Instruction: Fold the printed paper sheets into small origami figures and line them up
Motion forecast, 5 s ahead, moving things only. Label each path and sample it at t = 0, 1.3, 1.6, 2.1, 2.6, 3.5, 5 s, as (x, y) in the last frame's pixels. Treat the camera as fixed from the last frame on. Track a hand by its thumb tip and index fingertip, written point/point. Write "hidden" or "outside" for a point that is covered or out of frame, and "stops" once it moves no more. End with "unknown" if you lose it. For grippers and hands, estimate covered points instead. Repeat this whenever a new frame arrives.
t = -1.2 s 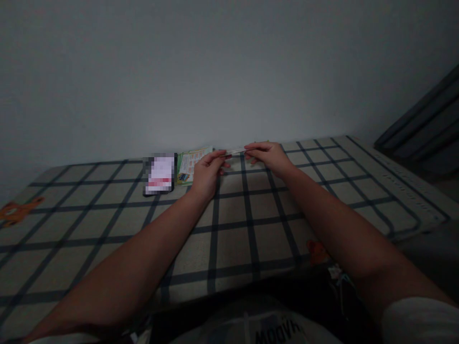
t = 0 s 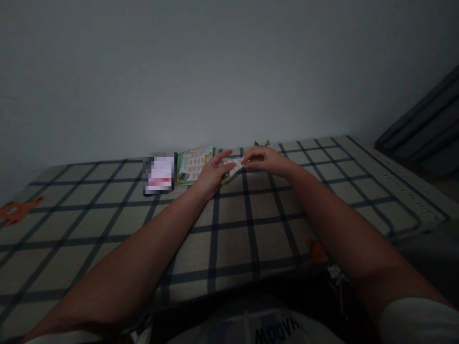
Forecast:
left hand: (236, 164)/(232, 151) (240, 167)/(238, 154) (241, 168)/(237, 160) (238, 164)/(228, 149) (241, 168)/(240, 173) (238, 161)/(235, 169) unknown
right hand: (244, 168)/(242, 165) (242, 159)/(243, 159) (240, 161)/(240, 159) (238, 158)/(239, 162) (237, 158)/(240, 160) (236, 164)/(240, 167) (238, 166)/(238, 169)

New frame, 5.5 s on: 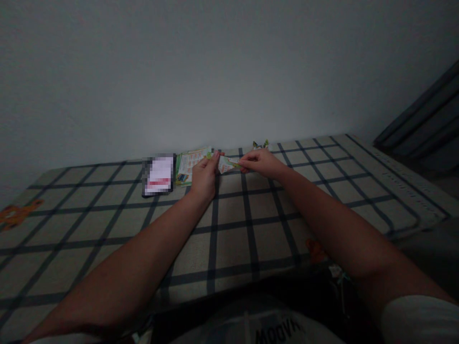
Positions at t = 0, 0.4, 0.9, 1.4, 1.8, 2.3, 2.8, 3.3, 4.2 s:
green and white folded printed paper: (227, 165) (234, 169) (233, 167) (226, 164) (226, 165) (225, 165) (231, 150) (228, 160) (236, 162)
left hand: (220, 152)/(222, 160) (233, 161)/(230, 171) (232, 159)/(226, 172) (218, 151)/(220, 158) (218, 153)/(220, 157) (214, 149)/(221, 155) unknown
right hand: (238, 164)/(238, 169) (237, 166)/(239, 172) (235, 165)/(239, 170) (237, 164)/(241, 169) (239, 168)/(244, 171) (239, 170)/(245, 172) (244, 162)/(248, 163) (239, 169)/(242, 168) (235, 167)/(241, 166)

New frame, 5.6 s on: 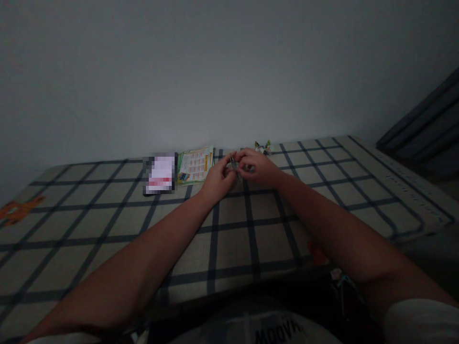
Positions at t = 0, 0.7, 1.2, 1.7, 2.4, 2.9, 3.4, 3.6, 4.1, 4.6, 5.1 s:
green and white folded printed paper: (234, 165) (236, 170) (234, 168) (234, 169) (231, 169) (242, 161) (243, 166) (244, 167) (240, 161) stops
left hand: (236, 174)/(238, 153) (230, 171)/(234, 154) (231, 171)/(234, 152) (230, 169)/(233, 156) (231, 169)/(235, 158) (240, 171)/(240, 152) (237, 160)/(238, 161) (237, 161)/(238, 162) (232, 157)/(232, 158) (234, 160)/(232, 159) (235, 161)/(233, 163)
right hand: (238, 171)/(242, 174) (243, 167)/(246, 170) (238, 175)/(242, 173) (241, 173)/(244, 172) (239, 174)/(237, 167) (246, 162)/(238, 157) (237, 166)/(240, 162) (237, 163)/(241, 163) (246, 157)/(240, 153) (239, 161)/(238, 159) (238, 163)/(240, 162)

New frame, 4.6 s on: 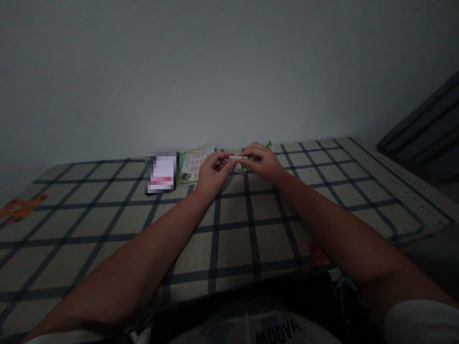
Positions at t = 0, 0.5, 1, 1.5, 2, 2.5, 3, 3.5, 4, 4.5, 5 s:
left hand: (235, 161)/(234, 160) (236, 162)/(234, 163) (236, 161)/(233, 163) (234, 164)/(230, 153) (235, 162)/(229, 152) (238, 165)/(233, 156) (235, 164)/(235, 158) (236, 163)/(237, 159) (237, 164)/(238, 163) (238, 165)/(238, 165) (232, 161)/(232, 165)

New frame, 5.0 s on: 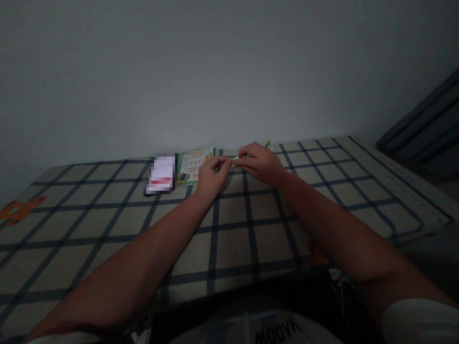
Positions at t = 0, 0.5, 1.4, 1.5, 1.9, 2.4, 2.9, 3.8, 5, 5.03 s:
right hand: (241, 165)/(236, 165) (241, 168)/(236, 167) (240, 171)/(233, 167) (240, 171)/(233, 167) (237, 161)/(235, 159) (237, 159)/(238, 160) (238, 157)/(240, 160) (236, 168)/(245, 171) stops

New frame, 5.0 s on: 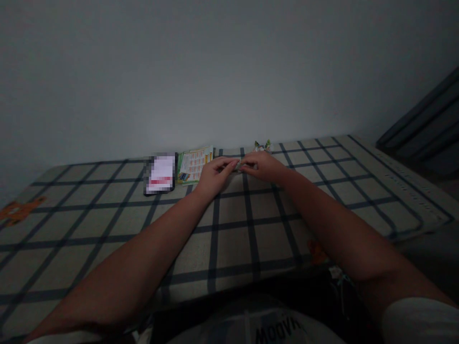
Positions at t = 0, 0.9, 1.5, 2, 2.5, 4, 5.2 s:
right hand: (240, 169)/(243, 171) (241, 162)/(241, 163) (240, 162)/(241, 163) (238, 163)/(243, 166) (239, 161)/(242, 166) (236, 175)/(234, 166) (236, 171)/(234, 173)

